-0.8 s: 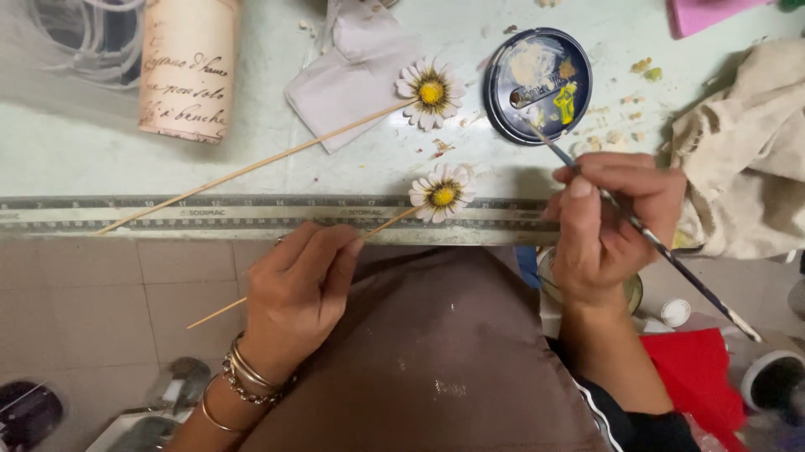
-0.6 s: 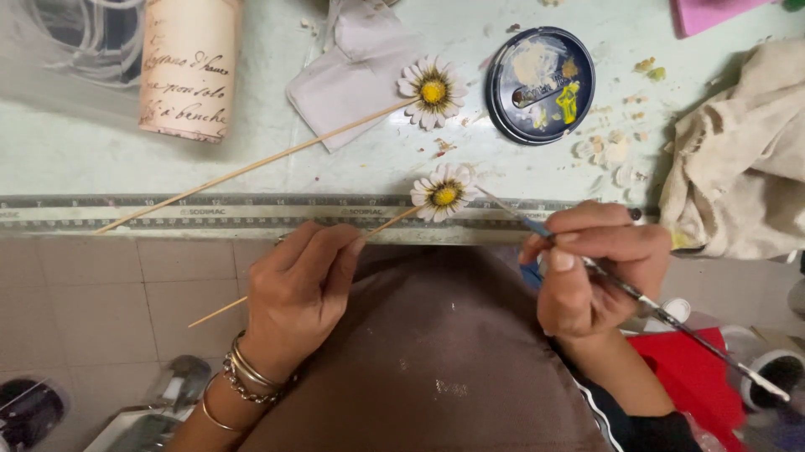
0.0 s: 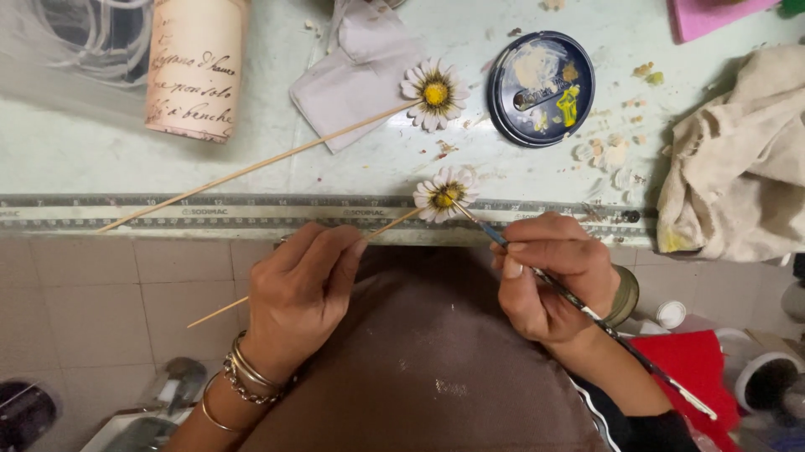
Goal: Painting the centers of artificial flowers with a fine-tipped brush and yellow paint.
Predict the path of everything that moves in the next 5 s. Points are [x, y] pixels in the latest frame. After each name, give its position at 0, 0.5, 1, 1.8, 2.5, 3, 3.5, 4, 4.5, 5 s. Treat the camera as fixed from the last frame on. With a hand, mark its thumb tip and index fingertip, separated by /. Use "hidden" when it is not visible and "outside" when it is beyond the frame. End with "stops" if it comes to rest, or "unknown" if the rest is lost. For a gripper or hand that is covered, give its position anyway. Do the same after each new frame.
fine-tipped paintbrush: [582, 308] [581, 312] [592, 315] [599, 304] [598, 304] [581, 317] [576, 321] [560, 322] [565, 327] [586, 332]
right hand: [509, 264]/[508, 263] [501, 264]/[507, 258] [510, 261]/[513, 261] [521, 261]/[523, 255] [521, 260]/[526, 257] [503, 272]/[504, 273] [503, 274]/[503, 276] [487, 273]/[487, 273] [491, 270]/[496, 267] [510, 273]/[516, 275]

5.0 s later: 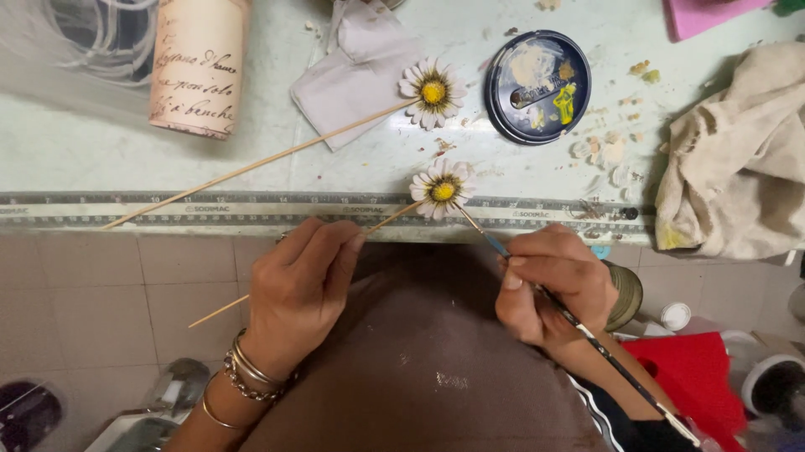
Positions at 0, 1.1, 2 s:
fine-tipped paintbrush: [580, 326] [572, 322] [545, 336]
right hand: [505, 269]/[511, 271] [495, 265]/[502, 266] [477, 271]/[480, 269]

